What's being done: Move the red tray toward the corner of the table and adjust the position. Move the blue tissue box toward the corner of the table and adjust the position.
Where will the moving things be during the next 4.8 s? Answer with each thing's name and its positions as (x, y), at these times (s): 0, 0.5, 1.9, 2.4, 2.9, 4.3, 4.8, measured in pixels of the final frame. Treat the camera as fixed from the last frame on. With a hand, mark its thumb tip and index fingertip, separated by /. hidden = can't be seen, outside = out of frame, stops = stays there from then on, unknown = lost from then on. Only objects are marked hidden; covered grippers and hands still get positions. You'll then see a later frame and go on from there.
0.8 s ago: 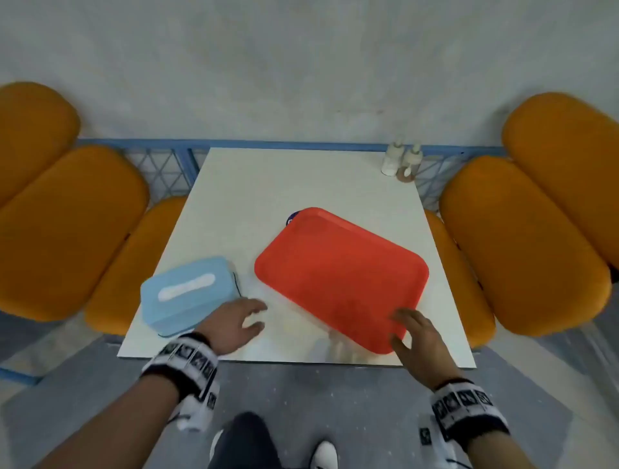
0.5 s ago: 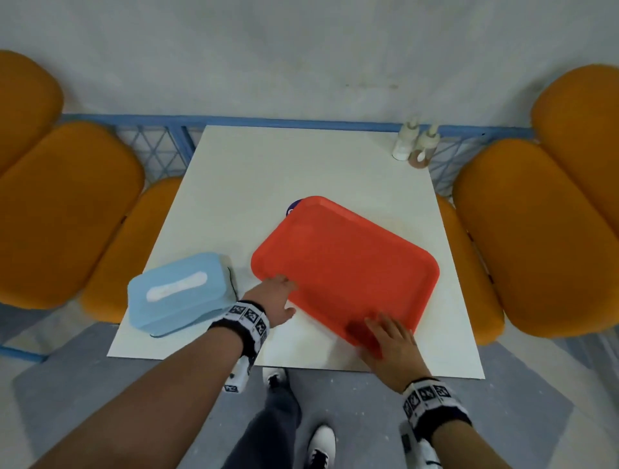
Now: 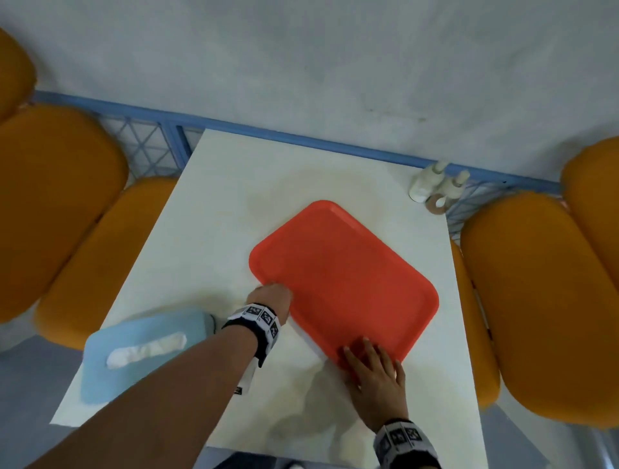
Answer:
red plastic tray: (343, 285) (336, 212) (336, 193) (338, 189) (339, 190) stops
left hand: (281, 310)/(283, 308) (279, 226)/(282, 222) (288, 223)/(288, 228) (290, 220)/(294, 223) (295, 219)/(296, 224) (147, 299)/(151, 269) (103, 410)/(112, 316)
right hand: (345, 377)/(344, 355) (322, 274)/(328, 264) (377, 245)/(370, 236) (378, 240)/(372, 231) (378, 241)/(374, 231) (234, 329)/(229, 311) (135, 376)/(186, 325)

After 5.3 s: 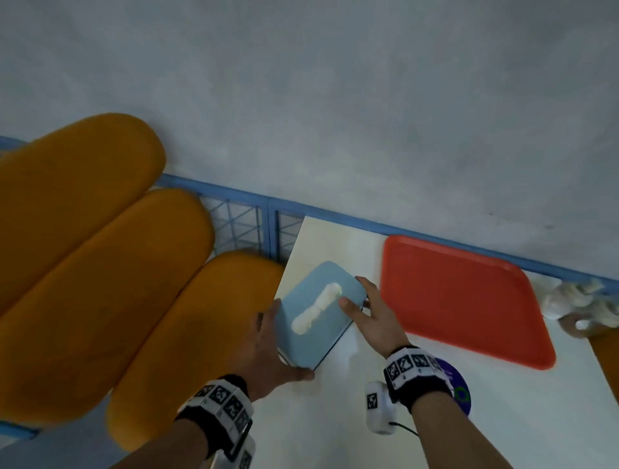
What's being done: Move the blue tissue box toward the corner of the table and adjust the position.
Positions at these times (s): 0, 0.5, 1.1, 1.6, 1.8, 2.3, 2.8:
light blue tissue box: (318, 313) (330, 243) (334, 239) (335, 222) stops
left hand: (316, 377)/(277, 300) (332, 278)/(303, 233) (320, 256)/(324, 251) (311, 229)/(315, 223) (311, 228)/(311, 221) stops
right hand: (343, 298)/(352, 279) (342, 231)/(353, 223) (357, 246)/(357, 241) (351, 236)/(356, 222) (355, 237)/(360, 223) stops

